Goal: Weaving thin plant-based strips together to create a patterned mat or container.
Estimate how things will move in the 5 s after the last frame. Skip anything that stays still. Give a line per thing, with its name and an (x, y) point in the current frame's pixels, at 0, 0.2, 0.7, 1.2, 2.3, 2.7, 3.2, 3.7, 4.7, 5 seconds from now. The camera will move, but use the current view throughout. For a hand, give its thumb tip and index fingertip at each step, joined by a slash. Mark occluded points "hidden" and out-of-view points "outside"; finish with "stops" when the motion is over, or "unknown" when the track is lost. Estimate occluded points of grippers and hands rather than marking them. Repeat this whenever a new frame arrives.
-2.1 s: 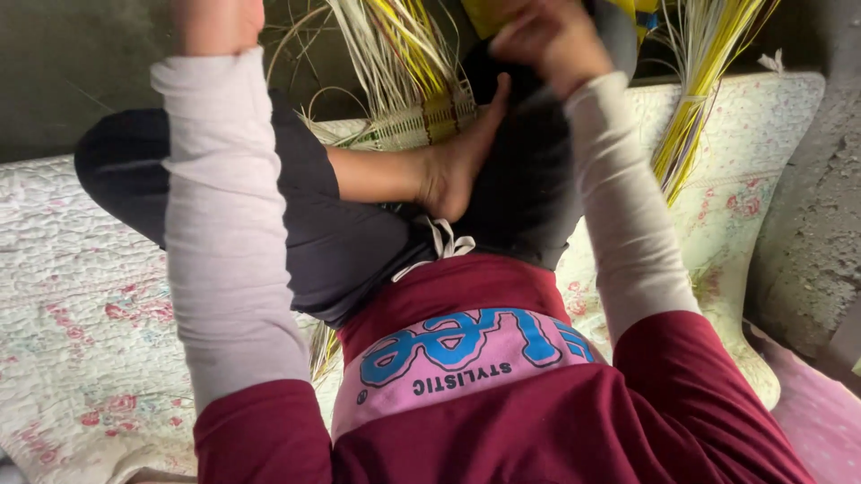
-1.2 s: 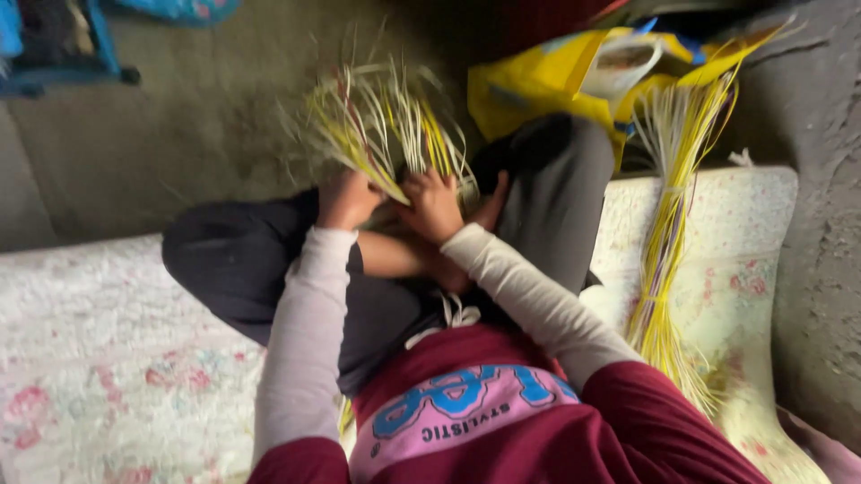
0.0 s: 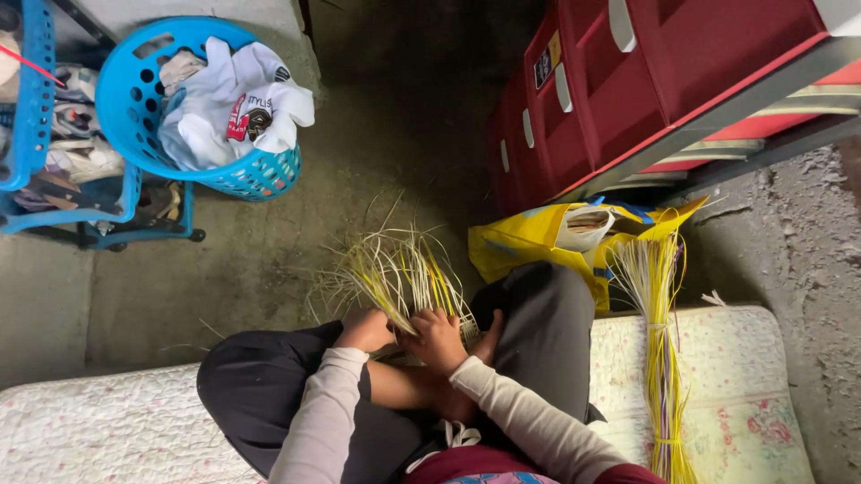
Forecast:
left hand: (393, 333)/(393, 332) (393, 328)/(390, 324) (384, 325)/(386, 322) (388, 323)/(391, 327) (395, 328)/(394, 319) (395, 329)/(399, 315) (394, 326)/(394, 326) stops
right hand: (405, 343)/(412, 332) (407, 347)/(415, 336) (400, 330)/(416, 323) (406, 344)/(418, 335) (407, 340)/(418, 329) (409, 327)/(422, 323) (411, 345)/(420, 333) (410, 329)/(424, 324) (415, 332)/(428, 324) (418, 345)/(429, 336)

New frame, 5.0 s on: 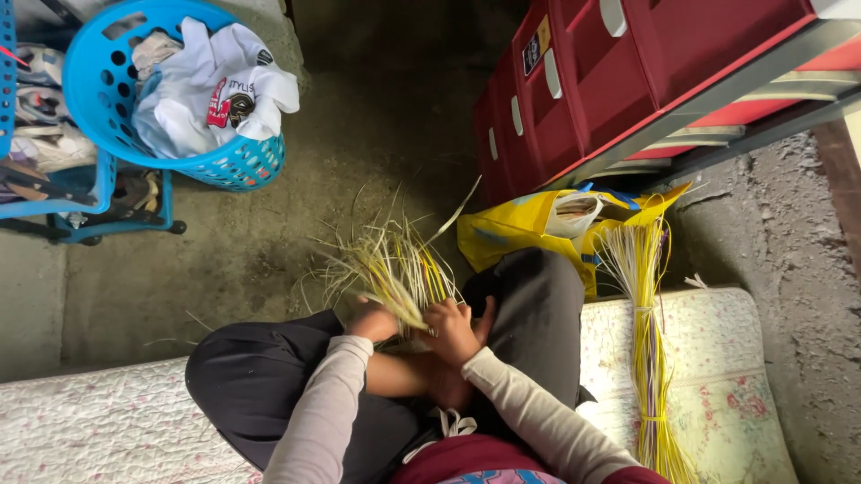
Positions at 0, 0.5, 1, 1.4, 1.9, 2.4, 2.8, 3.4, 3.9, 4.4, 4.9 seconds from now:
partly woven piece with loose yellow and white strips: (402, 285) (405, 281) (404, 282) (412, 280) (408, 278) (407, 278) (411, 278) (416, 276) stops
left hand: (397, 319)/(391, 318) (407, 318)/(395, 316) (396, 316)/(394, 318) (396, 316)/(392, 316) (401, 316)/(402, 319) (400, 318)/(397, 311) (398, 316)/(397, 319) (402, 315)/(401, 314) (414, 316)/(410, 319) (418, 309)/(417, 315) (422, 310)/(420, 316)
right hand: (415, 334)/(425, 325) (416, 323)/(425, 313) (412, 315)/(422, 305) (420, 328)/(426, 318) (415, 316)/(426, 309) (423, 312)/(431, 308) (421, 322)/(432, 315) (424, 312)/(435, 308) (428, 308)/(438, 302) (431, 322)/(441, 319) (431, 317)/(440, 310)

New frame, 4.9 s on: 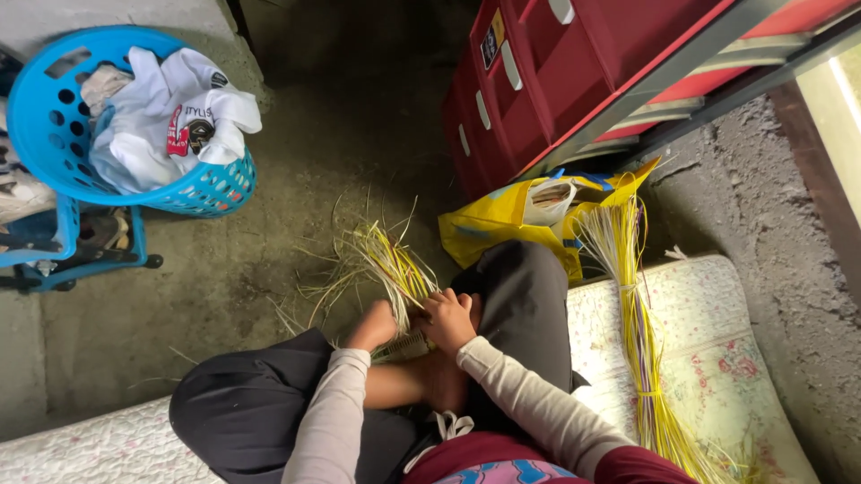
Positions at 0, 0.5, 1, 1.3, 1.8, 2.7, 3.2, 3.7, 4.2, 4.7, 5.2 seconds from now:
partly woven piece with loose yellow and white strips: (401, 286) (407, 286) (408, 288) (408, 285) (409, 284) (412, 284) (415, 290) stops
left hand: (406, 319)/(405, 324) (406, 324)/(401, 324) (408, 321)/(404, 323) (412, 318)/(407, 320) (414, 316)/(410, 321) (409, 316)/(408, 317) (417, 312)/(415, 315) (409, 316)/(407, 317) (416, 304)/(413, 302) (424, 301)/(424, 302) (411, 311)/(407, 305)
right hand: (418, 324)/(426, 315) (418, 312)/(427, 308) (423, 328)/(433, 320) (423, 319)/(433, 311) (424, 314)/(436, 310) (428, 311)/(434, 306) (431, 326)/(440, 318) (436, 320)/(438, 309) (433, 310)/(436, 301) (438, 323)/(443, 318) (438, 312)/(443, 301)

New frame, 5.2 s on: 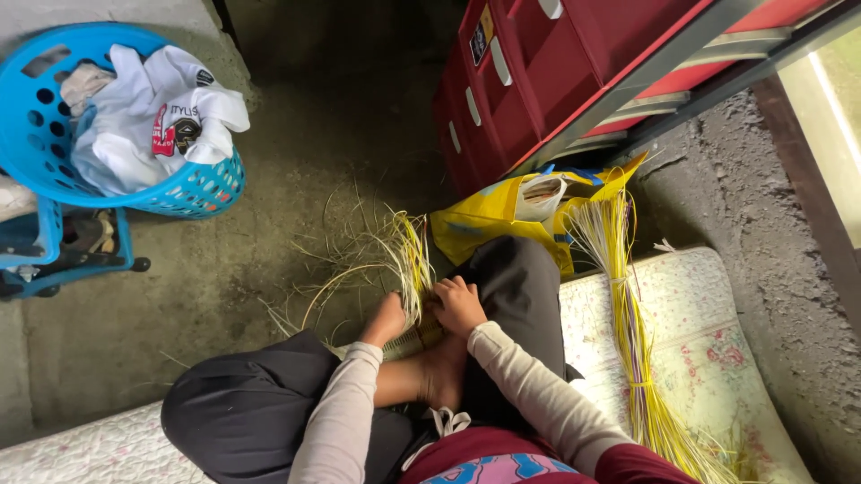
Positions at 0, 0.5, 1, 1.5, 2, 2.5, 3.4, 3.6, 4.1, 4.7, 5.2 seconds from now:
left hand: (404, 308)/(400, 302) (408, 303)/(406, 306) (408, 304)/(406, 308) (407, 302)/(405, 306) (413, 303)/(410, 305) (408, 301)/(407, 304) (414, 302)/(412, 306) (411, 303)/(410, 309) (412, 292)/(415, 304) (410, 299)/(412, 307) (411, 286)/(419, 296)
right hand: (431, 308)/(436, 297) (430, 300)/(434, 297) (439, 313)/(441, 305) (435, 307)/(440, 297) (433, 298)/(438, 292) (441, 313)/(441, 304) (441, 300)/(441, 293) (441, 299)/(443, 291) (437, 297)/(442, 294) (444, 302)/(445, 296) (436, 291)/(441, 290)

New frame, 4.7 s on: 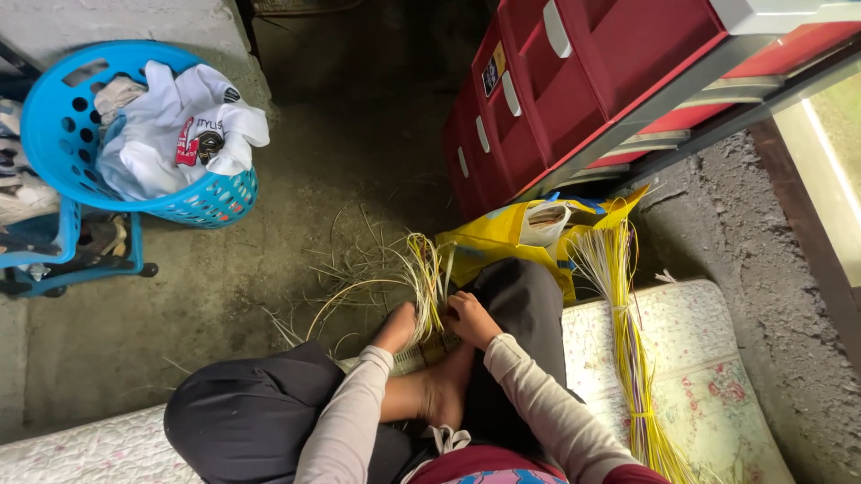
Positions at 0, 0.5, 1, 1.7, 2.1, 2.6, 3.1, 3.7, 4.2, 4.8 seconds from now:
partly woven piece with loose yellow and white strips: (426, 298) (428, 298) (425, 299) (422, 292) (410, 290) (419, 286) (434, 282) (425, 282) (405, 292) (418, 288)
left hand: (415, 315)/(416, 323) (416, 302)/(423, 313) (415, 306)/(423, 316) (413, 301)/(416, 311) (418, 292)/(419, 289) (410, 294)/(411, 282) (428, 293)/(425, 267) (403, 262)/(377, 241) (381, 259)/(350, 248) (378, 244)/(338, 235)
right hand: (448, 320)/(449, 313) (441, 308)/(446, 307) (447, 321)/(447, 315) (441, 329)/(439, 303) (396, 351)/(426, 286) (409, 328)/(440, 280) (436, 324)/(446, 301) (439, 336)/(439, 317) (442, 329)/(447, 315) (491, 316)/(500, 315)

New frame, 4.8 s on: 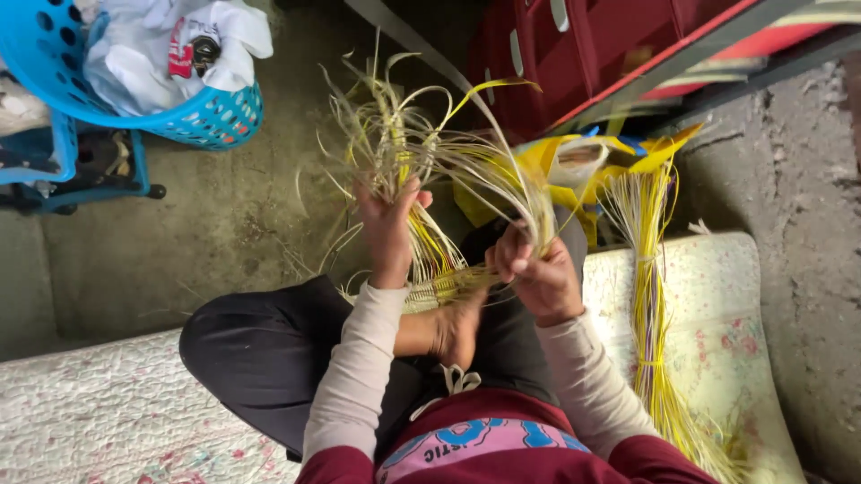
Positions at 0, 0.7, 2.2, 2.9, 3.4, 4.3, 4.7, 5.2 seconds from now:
partly woven piece with loose yellow and white strips: (437, 229) (449, 277) (422, 264) (425, 267) (425, 265) (426, 267) stops
left hand: (393, 177)/(350, 164) (402, 175)/(345, 158) (461, 258)/(456, 253) (461, 256)/(455, 253) (459, 258)/(457, 248) (461, 261)/(458, 251) stops
right hand: (518, 266)/(527, 266) (575, 342)/(592, 324) (458, 254)/(449, 247) (455, 254)/(451, 247) (454, 253)/(447, 248) (469, 251)/(450, 250) (485, 166)/(489, 160) (569, 73)/(559, 92)

